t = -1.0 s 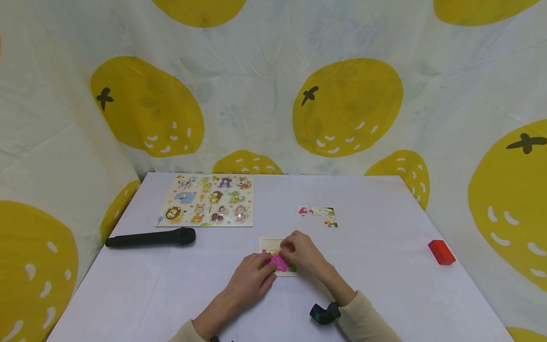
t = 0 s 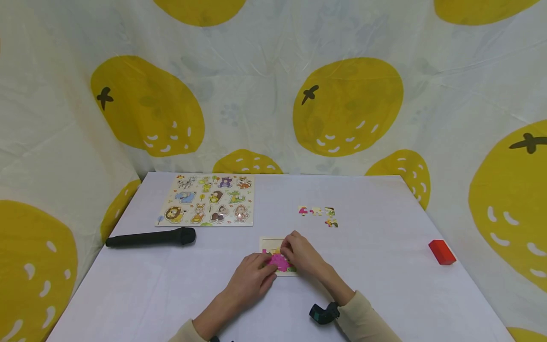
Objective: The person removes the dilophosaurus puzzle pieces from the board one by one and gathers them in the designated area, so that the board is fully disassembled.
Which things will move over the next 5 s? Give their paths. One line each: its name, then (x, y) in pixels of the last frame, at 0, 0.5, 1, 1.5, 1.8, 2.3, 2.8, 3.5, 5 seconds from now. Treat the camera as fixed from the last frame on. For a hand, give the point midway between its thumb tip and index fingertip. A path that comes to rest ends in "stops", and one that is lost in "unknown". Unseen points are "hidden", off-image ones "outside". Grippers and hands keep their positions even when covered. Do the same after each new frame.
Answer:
pink and yellow cross-shaped puzzle piece: (277, 256) (277, 256) (277, 255) (276, 255) (277, 255) (276, 254) (277, 255) (276, 255) (314, 223)
right hand: (287, 253) (285, 250) (283, 254) (284, 254) (283, 256) (284, 256) (285, 256) (283, 256) (322, 222)

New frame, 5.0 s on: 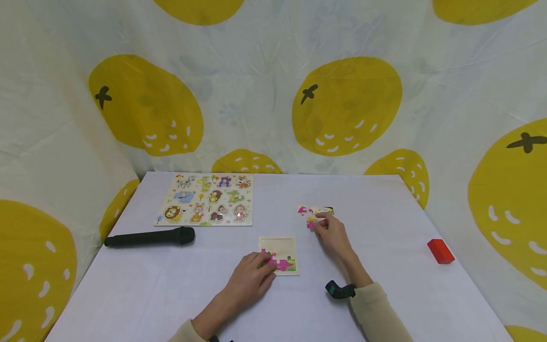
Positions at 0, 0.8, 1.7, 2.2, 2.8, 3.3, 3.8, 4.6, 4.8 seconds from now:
right hand: (321, 221) (325, 226) (322, 224) (307, 224) (286, 238) (276, 253) stops

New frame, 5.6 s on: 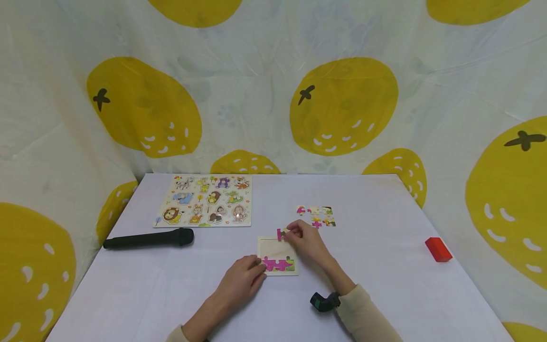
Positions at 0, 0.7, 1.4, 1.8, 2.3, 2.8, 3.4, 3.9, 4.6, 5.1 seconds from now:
pink dinosaur-neck edge puzzle piece: (282, 235) (298, 225) (301, 223) stops
right hand: (292, 234) (309, 224) (309, 225) (309, 224) (310, 223) (307, 227) (297, 247) (294, 265) stops

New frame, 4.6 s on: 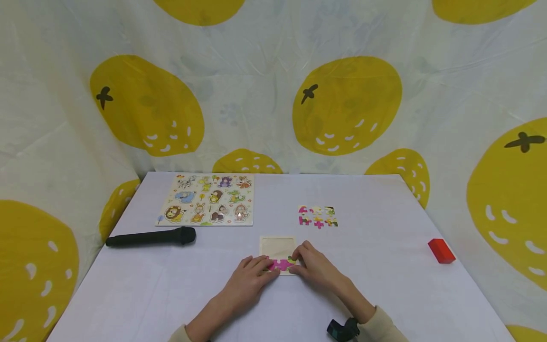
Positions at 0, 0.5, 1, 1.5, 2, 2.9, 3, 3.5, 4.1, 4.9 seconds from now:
green corner puzzle piece with pink tip: (292, 262) (292, 262) (292, 262) (291, 262) (294, 254) (324, 238) (327, 237) (335, 236) stops
right hand: (297, 267) (297, 267) (295, 264) (296, 262) (303, 254) (333, 236) (337, 234) (345, 232) (342, 236) (338, 230)

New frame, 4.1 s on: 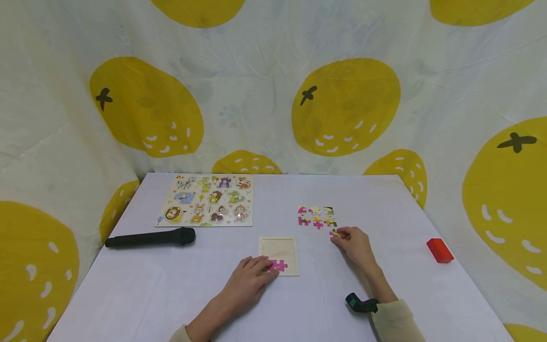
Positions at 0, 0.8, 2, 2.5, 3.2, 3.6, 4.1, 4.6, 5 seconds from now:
pink dinosaur-legs edge puzzle piece: (280, 265) (280, 265) (280, 265) (280, 265) (277, 265) (277, 265) (278, 264) (286, 251) (302, 240)
right hand: (341, 236) (337, 230) (288, 252) (285, 268) (285, 268) (284, 266) (284, 265) (295, 251) (311, 241)

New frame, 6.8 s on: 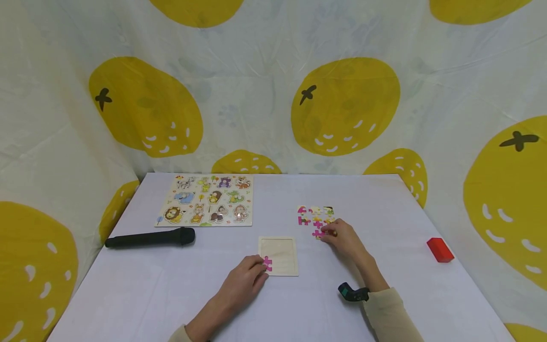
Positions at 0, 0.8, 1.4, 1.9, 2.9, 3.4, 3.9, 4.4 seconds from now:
pink and green corner puzzle piece: (268, 263) (268, 263) (268, 263) (266, 264) (267, 265) (267, 264) (280, 248) (298, 235)
right hand: (327, 236) (303, 235) (278, 256) (273, 265) (271, 261) (272, 259) (287, 244) (306, 231)

